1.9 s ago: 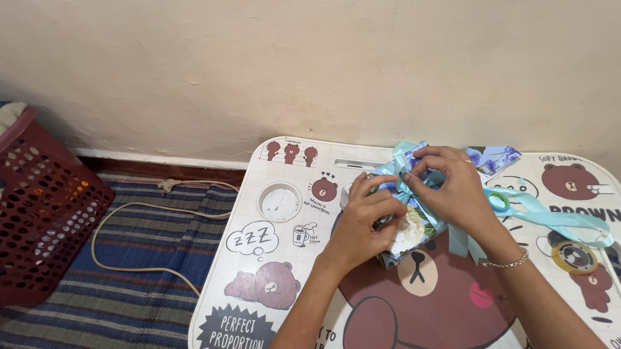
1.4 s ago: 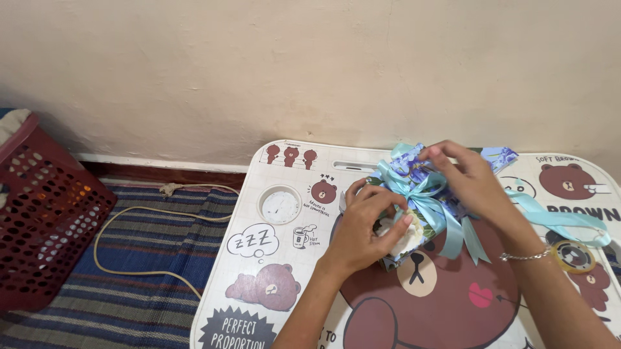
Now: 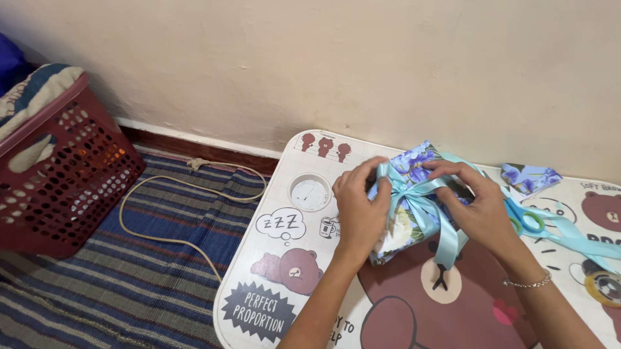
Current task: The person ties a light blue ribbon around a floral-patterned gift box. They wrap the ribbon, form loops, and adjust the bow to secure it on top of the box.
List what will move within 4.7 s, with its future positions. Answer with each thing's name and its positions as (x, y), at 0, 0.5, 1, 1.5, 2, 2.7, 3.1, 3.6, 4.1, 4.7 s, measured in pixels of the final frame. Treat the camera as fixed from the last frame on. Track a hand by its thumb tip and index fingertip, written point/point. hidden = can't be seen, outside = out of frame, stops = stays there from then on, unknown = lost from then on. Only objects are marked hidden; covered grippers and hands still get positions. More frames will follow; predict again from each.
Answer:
floral-wrapped gift box: (414, 202) (397, 201) (401, 207) (390, 205) (382, 197) (389, 191) (390, 191) (387, 196) (382, 200) (386, 196)
light blue ribbon bow: (407, 192) (397, 187) (402, 191) (387, 188) (375, 185) (391, 178) (392, 182) (392, 182) (397, 187) (392, 185)
left hand: (385, 180)/(381, 160) (381, 171)/(374, 169) (398, 187)/(380, 170) (374, 170)/(358, 165) (358, 166)/(344, 152) (391, 183)/(387, 172) (387, 187)/(387, 186) (389, 176)/(380, 169) (405, 184)/(394, 174) (397, 178)/(387, 177)
right hand: (438, 189)/(432, 178) (424, 187)/(423, 177) (426, 184)/(425, 191) (421, 169)/(416, 178) (406, 160)/(400, 168) (411, 170)/(408, 163) (413, 166)/(405, 157) (412, 168)/(416, 150) (403, 198)/(412, 198) (412, 203)/(420, 202)

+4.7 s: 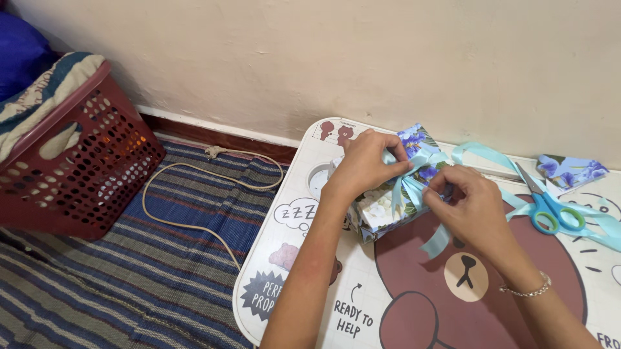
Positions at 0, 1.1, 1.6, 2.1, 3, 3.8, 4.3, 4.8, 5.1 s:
left hand: (412, 168)/(401, 167) (407, 185)/(411, 154) (386, 161)/(376, 168) (392, 171)/(382, 175) (389, 168)/(392, 164) (380, 157)/(375, 129) (385, 175)/(391, 163) (390, 187)/(402, 181) (391, 187)/(400, 182)
right hand: (427, 193)/(435, 192) (421, 190)/(429, 185) (418, 155)/(422, 159) (424, 143)/(418, 152) (414, 152)/(415, 160) (441, 146)/(454, 135) (401, 195)/(399, 186) (400, 201)/(405, 196) (399, 202)/(401, 196)

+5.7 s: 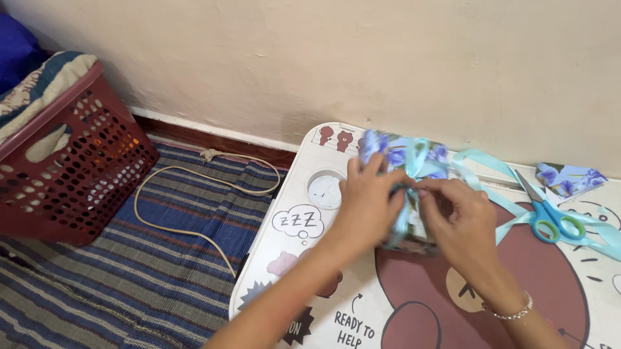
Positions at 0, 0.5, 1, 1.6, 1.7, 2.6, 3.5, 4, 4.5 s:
floral-wrapped gift box: (408, 192) (389, 211) (393, 216) (395, 215) (396, 215) (403, 206) (399, 208) (407, 207) (402, 208)
light blue ribbon bow: (411, 182) (410, 199) (409, 206) (410, 205) (410, 205) (411, 196) (412, 198) (412, 185) (408, 196)
left hand: (407, 197)/(411, 185) (407, 201)/(410, 197) (405, 209)/(409, 202) (405, 210)/(408, 202) (405, 209)/(408, 203) (407, 234)/(391, 184) (405, 200)/(413, 189) (421, 202)/(412, 171) (406, 194)/(396, 191)
right hand: (420, 196)/(419, 189) (415, 211)/(426, 207) (415, 223)/(422, 219) (421, 237)/(426, 234) (423, 239)/(428, 238) (443, 217)/(446, 193) (420, 220)/(426, 215) (420, 169)/(419, 155) (428, 219)/(434, 225)

